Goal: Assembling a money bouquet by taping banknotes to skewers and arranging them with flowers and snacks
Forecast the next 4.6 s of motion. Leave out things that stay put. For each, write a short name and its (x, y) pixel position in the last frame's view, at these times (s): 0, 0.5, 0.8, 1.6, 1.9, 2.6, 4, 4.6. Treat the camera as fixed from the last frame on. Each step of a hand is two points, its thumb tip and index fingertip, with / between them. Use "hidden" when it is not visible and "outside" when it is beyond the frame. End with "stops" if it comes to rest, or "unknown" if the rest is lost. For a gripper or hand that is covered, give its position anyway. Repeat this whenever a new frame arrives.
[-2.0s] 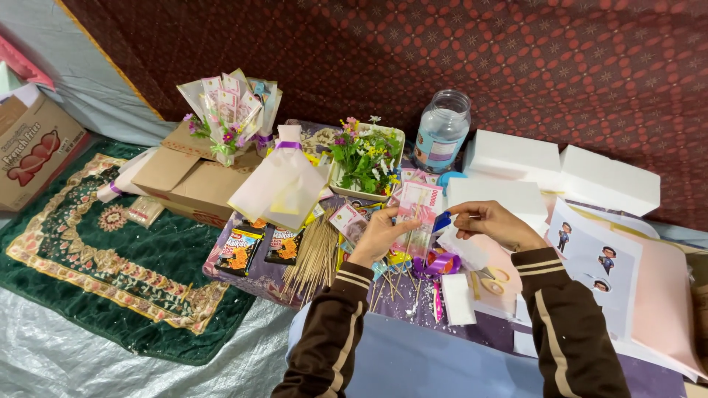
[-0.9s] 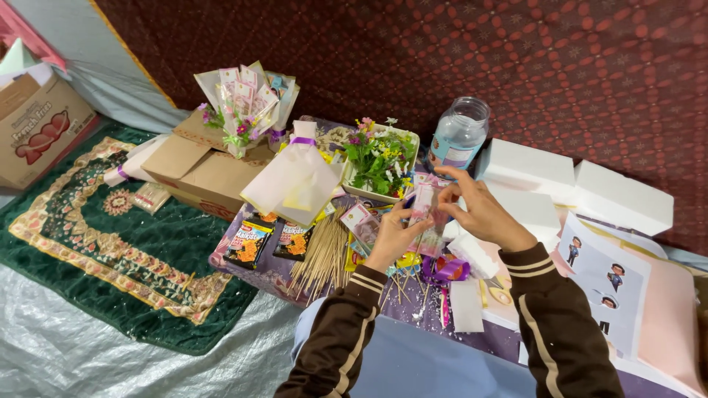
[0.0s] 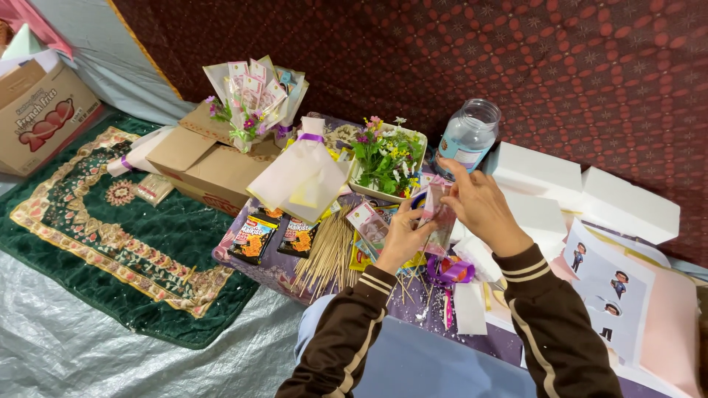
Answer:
pink banknote on a wooden skewer: (439, 216) (440, 215) (441, 219) (450, 212) (453, 210) (460, 217) (441, 203) (445, 210)
blue tape dispenser: (416, 201) (418, 202) (418, 206) (465, 241) (464, 239) (468, 248) (460, 233) (420, 213)
left hand: (438, 223)/(436, 213) (445, 224)/(437, 213) (444, 227)/(438, 219) (449, 240)/(443, 236) (447, 240)/(443, 237) (451, 249)/(445, 242) (441, 231)/(437, 228) (441, 238)/(435, 232)
right hand: (442, 202)/(441, 163) (448, 205)/(461, 163) (445, 208)/(455, 165) (453, 197)/(469, 157) (456, 192)/(473, 154) (465, 235)/(465, 236) (484, 232)/(478, 220) (448, 211)/(442, 163)

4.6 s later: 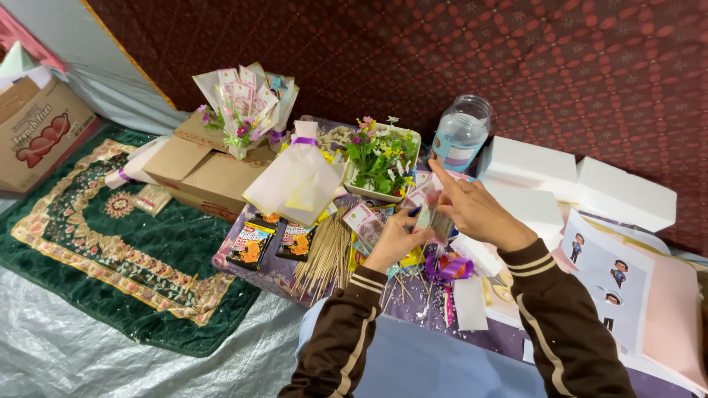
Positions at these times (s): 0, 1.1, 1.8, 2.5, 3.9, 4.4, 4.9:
pink banknote on a wooden skewer: (437, 207) (438, 201) (448, 196) (457, 209) (428, 188) (433, 185) (434, 185)
blue tape dispenser: (413, 211) (414, 215) (454, 234) (460, 245) (450, 225) (443, 223) (404, 206)
left hand: (435, 235)/(429, 229) (437, 230)/(433, 224) (437, 231)/(435, 232) (436, 236)/(437, 231) (424, 223)/(424, 219) stops
right hand: (440, 208)/(432, 160) (435, 196)/(479, 162) (446, 186)/(471, 155) (446, 231)/(445, 236) (464, 231)/(458, 222) (488, 214)/(496, 188) (431, 220)/(420, 179)

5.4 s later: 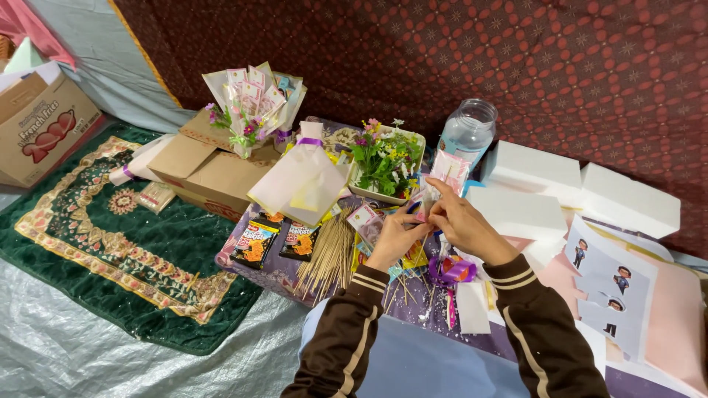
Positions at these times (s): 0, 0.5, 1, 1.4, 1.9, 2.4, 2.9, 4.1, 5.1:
pink banknote on a wooden skewer: (444, 186) (442, 184) (440, 185) (436, 184) (438, 182) (432, 183) (444, 187) (434, 194) (384, 219)
blue tape dispenser: (413, 207) (414, 206) (412, 205) (407, 207) (410, 204) (436, 224) (414, 209) (414, 205) (367, 188)
left hand: (434, 222)/(430, 220) (432, 221)/(428, 216) (429, 225)/(426, 219) (431, 221)/(427, 221) (432, 221)/(429, 217) (429, 222)/(427, 216) (436, 224)/(431, 218) (441, 225)/(432, 217) (364, 201)/(368, 188)
right hand: (432, 221)/(424, 180) (432, 218)/(428, 180) (419, 219)/(424, 177) (429, 220)/(425, 182) (431, 217)/(428, 180) (432, 215)/(476, 171) (431, 222)/(478, 168) (430, 232)/(443, 197) (387, 243)/(391, 236)

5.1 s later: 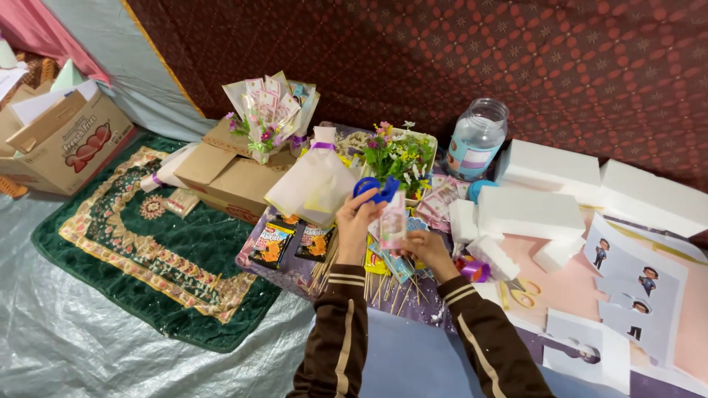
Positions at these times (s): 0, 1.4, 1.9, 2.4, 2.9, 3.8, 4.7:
pink banknote on a wooden skewer: (393, 220) hidden (379, 226) stops
pink banknote in a clear sleeve: (440, 200) (432, 214) (435, 253) (437, 250) (438, 245) stops
blue tape dispenser: (375, 190) (405, 204) (422, 218) (423, 212) (421, 211) (421, 213) (424, 208)
left hand: (373, 203)/(376, 190) (411, 218)/(411, 214) (433, 243)/(430, 229) (433, 224)/(438, 225) (431, 232)/(433, 221) (430, 225)/(431, 223) (432, 225)/(435, 224)
right hand: (397, 244)/(402, 237) (465, 206)/(464, 200) (452, 230)/(459, 213) (438, 225)/(445, 217) (445, 218)/(457, 202) (472, 223)/(471, 207) (435, 216)/(439, 217)

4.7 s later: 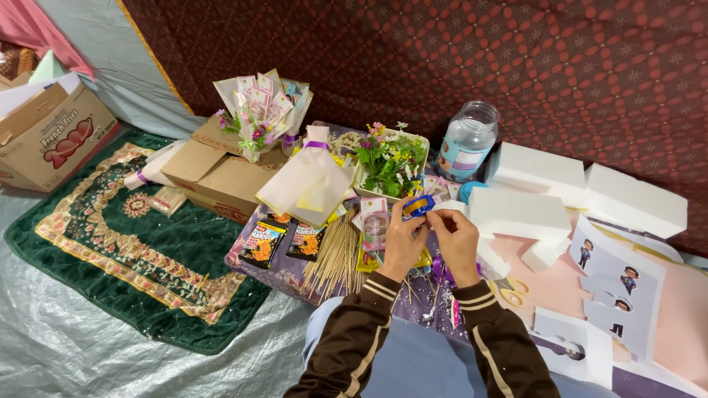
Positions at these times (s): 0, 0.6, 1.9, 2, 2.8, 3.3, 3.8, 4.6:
right hand: (429, 213)/(432, 214) (443, 210)/(441, 212) (425, 225)/(446, 215) (426, 221)/(444, 215) (435, 229)/(455, 202) (451, 208)/(451, 208) (440, 218)/(431, 210) (436, 233)/(424, 220)

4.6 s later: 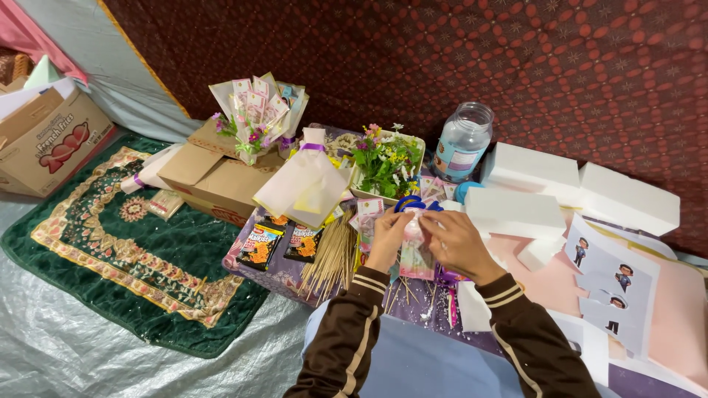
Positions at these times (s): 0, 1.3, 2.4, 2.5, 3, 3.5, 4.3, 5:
pink banknote in a clear sleeve: (417, 249) (423, 247) (440, 239) (437, 237) (426, 237) (420, 239) (429, 247) (424, 255)
blue tape dispenser: (415, 205) (413, 206) (415, 224) (415, 224) (415, 224) (415, 224) (415, 224) hidden
left hand: (413, 214)/(417, 219) (416, 216)/(414, 214) (415, 211)/(417, 207) (426, 213)/(426, 205) (431, 217)/(426, 205) (429, 223)/(432, 216) (420, 225)/(419, 225) (425, 215)/(424, 213)
right hand: (431, 234)/(419, 221) (437, 221)/(437, 211) (467, 218)/(464, 210) (460, 219)/(457, 212) (447, 220)/(443, 214) (441, 222)/(435, 217) (451, 225)/(448, 217) (436, 237)/(439, 219)

